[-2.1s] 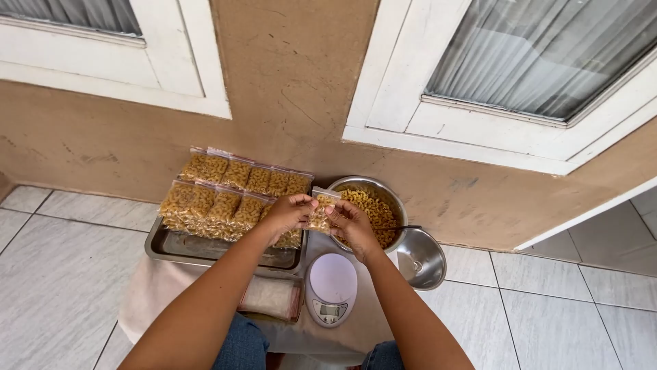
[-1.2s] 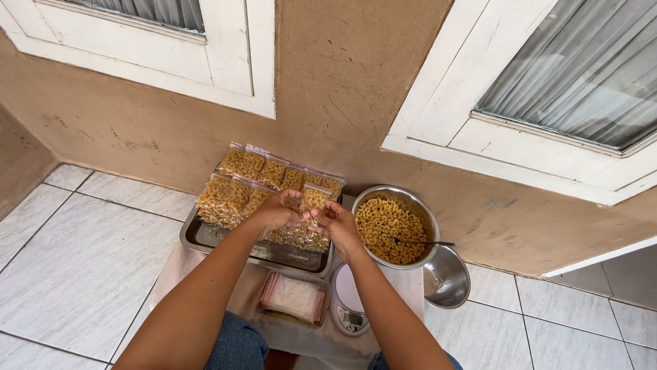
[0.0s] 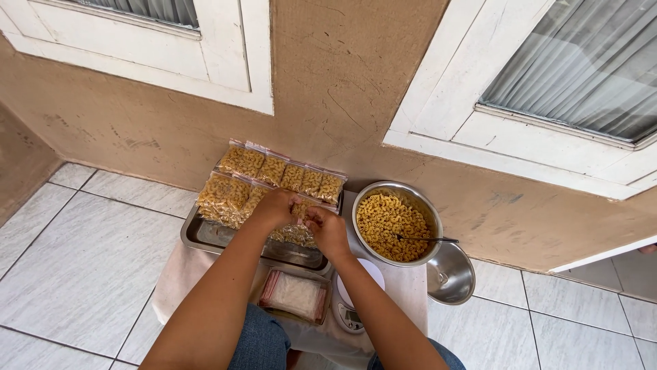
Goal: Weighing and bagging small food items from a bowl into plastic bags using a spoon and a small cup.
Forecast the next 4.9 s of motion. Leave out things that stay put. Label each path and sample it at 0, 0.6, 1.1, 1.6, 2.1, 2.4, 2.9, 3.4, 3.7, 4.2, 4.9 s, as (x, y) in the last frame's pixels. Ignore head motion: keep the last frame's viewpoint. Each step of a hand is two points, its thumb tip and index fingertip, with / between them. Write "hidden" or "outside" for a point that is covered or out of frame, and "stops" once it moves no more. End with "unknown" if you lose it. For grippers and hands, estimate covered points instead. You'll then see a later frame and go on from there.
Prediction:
sealed zip bag of macaroni snacks: (301, 211) (283, 207) stops
small clear zip bag: hidden hidden hidden (371, 256) (390, 236) (397, 226) (399, 213) (394, 213) stops
left hand: (298, 224)/(297, 206) (288, 209)/(289, 194) (283, 204)/(286, 190) (348, 245)/(347, 232) (396, 235)/(390, 235) (400, 225)/(395, 227) (391, 212)/(395, 209) (393, 208)/(401, 201) (392, 225)/(409, 200) (396, 230)/(401, 209) (398, 229)/(405, 203)
right hand: (308, 223)/(308, 210) (322, 306)/(311, 295) (320, 295)/(321, 289) (378, 256)/(369, 251) (412, 247)/(431, 234) (396, 236)/(396, 230) (410, 216)/(408, 214) (396, 217)/(395, 211) (393, 219)/(396, 215) (400, 218)/(402, 216) (402, 220)/(402, 211)

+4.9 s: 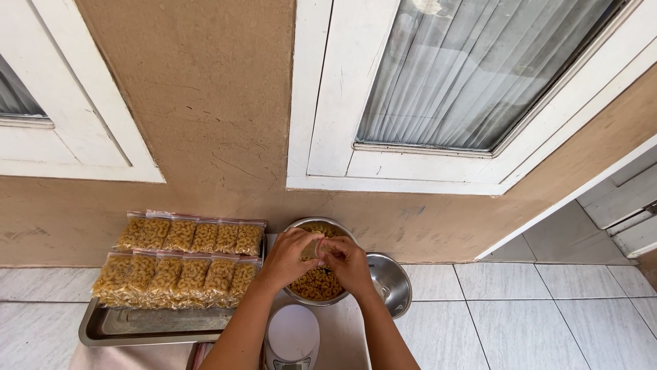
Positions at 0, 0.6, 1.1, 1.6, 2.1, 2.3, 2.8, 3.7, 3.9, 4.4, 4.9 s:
small clear zip bag: (312, 249) (302, 241) (300, 238) (299, 238) (306, 246) (306, 247) (306, 248) (303, 238) stops
metal spoon: hidden (347, 252) (333, 255) (339, 250) (357, 242) (354, 242) (351, 242) (353, 241) (338, 250) (332, 257) (357, 241)
left hand: (320, 264)/(322, 236) (308, 253)/(305, 227) (307, 249)/(302, 223) (305, 248)/(301, 225) (310, 257)/(309, 234) (313, 259)/(312, 235) (311, 260)/(312, 235) (311, 246)/(307, 224) (311, 246)/(306, 224) (307, 243)/(301, 222) (309, 249)/(304, 226)
right hand: (323, 254)/(322, 244) (342, 253)/(341, 259) (344, 249)/(339, 250) (362, 242)/(354, 244) (384, 235)/(377, 232) (380, 235)/(374, 232) (378, 235)/(372, 232) (373, 235)/(366, 234) (345, 245)/(340, 248) (351, 248)/(346, 250) (384, 234)/(377, 234)

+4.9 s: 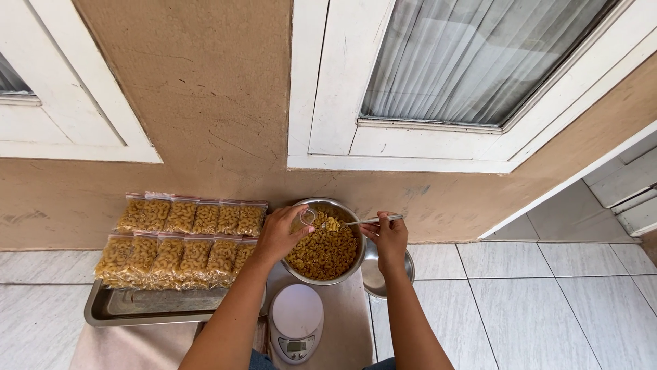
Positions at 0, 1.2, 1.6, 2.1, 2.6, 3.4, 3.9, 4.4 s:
metal spoon: (359, 222) (355, 218) (354, 225) (336, 235) (339, 232) (356, 222) stops
left hand: (310, 230)/(306, 206) (318, 240)/(316, 215) (309, 224)/(303, 203) (308, 222)/(302, 202) (307, 221)/(301, 201) (316, 240)/(316, 215) (316, 240)/(315, 216) (311, 228)/(309, 210)
right hand: (387, 215)/(380, 215) (380, 211)/(375, 208) (374, 217)/(368, 217) (349, 228)/(344, 229) (360, 224)/(354, 225) (382, 216)/(376, 213) (380, 213)/(374, 211) (378, 214)/(371, 212)

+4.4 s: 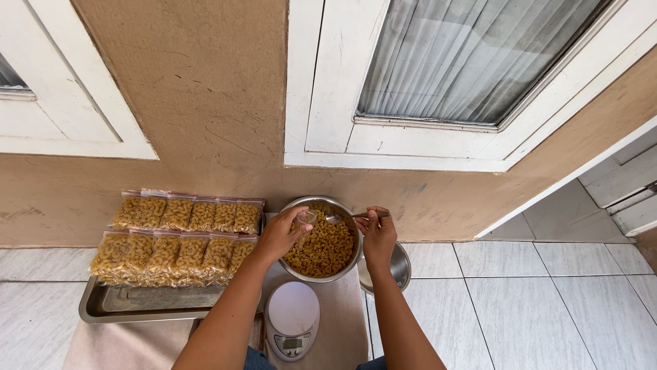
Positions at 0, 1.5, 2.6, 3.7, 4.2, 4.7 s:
metal spoon: (356, 216) (357, 227) (354, 220) (332, 237) (335, 233) (357, 225)
left hand: (309, 226)/(306, 208) (310, 230)/(303, 208) (315, 241)/(314, 217) (305, 219)/(298, 201) (305, 220)/(298, 201) (307, 227)/(302, 205)
right hand: (375, 212)/(369, 210) (381, 217)/(374, 217) (380, 213)/(373, 212) (344, 229)/(338, 230) (353, 224)/(347, 226) (382, 217)/(375, 218)

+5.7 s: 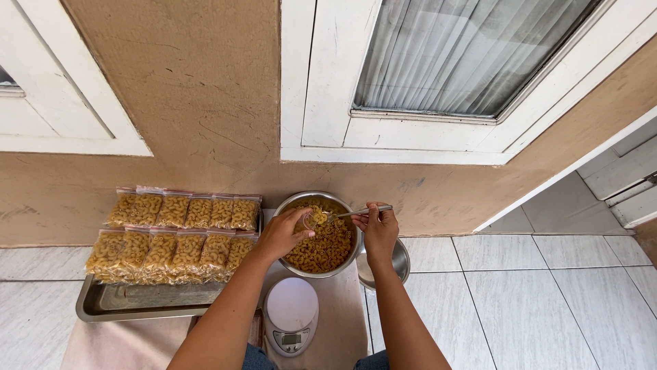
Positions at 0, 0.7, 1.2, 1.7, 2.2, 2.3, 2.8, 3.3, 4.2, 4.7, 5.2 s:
small clear zip bag: (307, 221) (305, 216) (294, 210) (289, 205) (302, 217) (304, 219) (309, 223) (312, 221) (292, 208) (292, 206) (306, 217)
metal spoon: (352, 213) (355, 207) (334, 232) (333, 229) (357, 216) (358, 214) (354, 214) (352, 212) (331, 230) (338, 226) (355, 210)
left hand: (312, 233)/(309, 210) (309, 226)/(307, 206) (301, 210)/(296, 195) (296, 203)/(290, 189) (309, 223)/(303, 204) (310, 227)/(306, 207) (315, 231)/(313, 211) (316, 231)/(313, 210) (295, 206)/(290, 192) (298, 208)/(293, 193) (314, 226)/(310, 207)
right hand: (377, 206)/(369, 205) (377, 202)/(369, 201) (344, 223)/(337, 225) (353, 219)/(346, 221) (383, 210)/(375, 210) (383, 208)/(375, 208) (377, 207)/(369, 207) (374, 205)/(365, 206) (339, 224)/(333, 226) (358, 217)/(352, 219) (379, 205)/(371, 205)

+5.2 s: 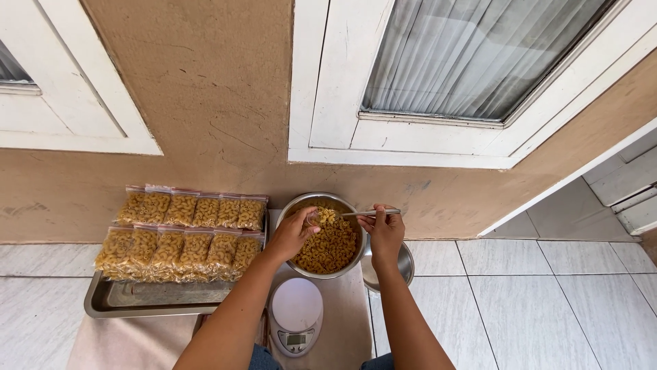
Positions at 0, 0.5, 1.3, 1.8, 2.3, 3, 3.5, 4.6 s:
small clear zip bag: (311, 219) (312, 219) (309, 220) (308, 232) (308, 274) (317, 274) (324, 275) (314, 282)
metal spoon: (359, 213) (352, 211) (336, 215) (378, 219) (367, 257) (370, 266) hidden hidden
left hand: (318, 228)/(314, 209) (316, 227)/(314, 209) (316, 224)/(314, 206) (315, 238)/(314, 217) (314, 279)/(313, 259) (316, 263)/(320, 243) (321, 259)/(327, 238) (321, 271)/(325, 258)
right hand: (383, 208)/(375, 208) (374, 205)/(366, 205) (353, 215)/(344, 214) (409, 217)/(397, 215) (396, 246)/(386, 246) (387, 244)/(376, 249) (333, 268)/(333, 268) (337, 274)/(334, 275)

